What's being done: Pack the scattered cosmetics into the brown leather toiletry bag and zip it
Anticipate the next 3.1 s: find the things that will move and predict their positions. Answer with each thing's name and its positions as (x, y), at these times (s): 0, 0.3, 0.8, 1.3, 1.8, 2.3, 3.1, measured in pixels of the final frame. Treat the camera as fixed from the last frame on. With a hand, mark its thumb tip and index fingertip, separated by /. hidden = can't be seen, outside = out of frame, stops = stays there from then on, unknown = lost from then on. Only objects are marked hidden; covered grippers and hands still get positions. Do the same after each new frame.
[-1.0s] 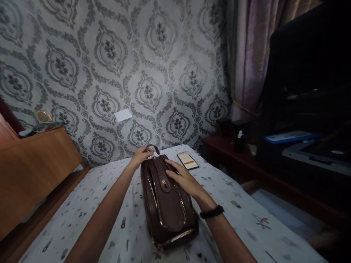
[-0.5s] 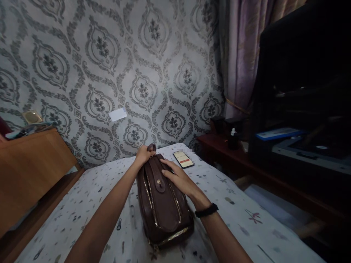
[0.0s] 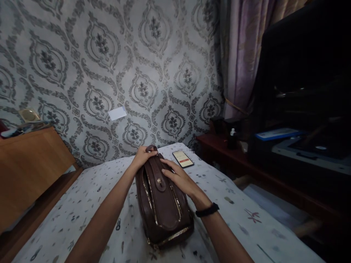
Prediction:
left hand: (158, 152)/(154, 155) (147, 153)/(147, 154) (142, 155)/(142, 159) (142, 157)/(143, 163) (155, 155)/(153, 153) (157, 154)/(154, 157) (143, 160)/(140, 163)
right hand: (162, 170)/(158, 159) (162, 169)/(159, 159) (160, 189)/(164, 166) (161, 189)/(163, 166) (166, 184)/(165, 168) (168, 182)/(164, 173) (168, 185)/(167, 171)

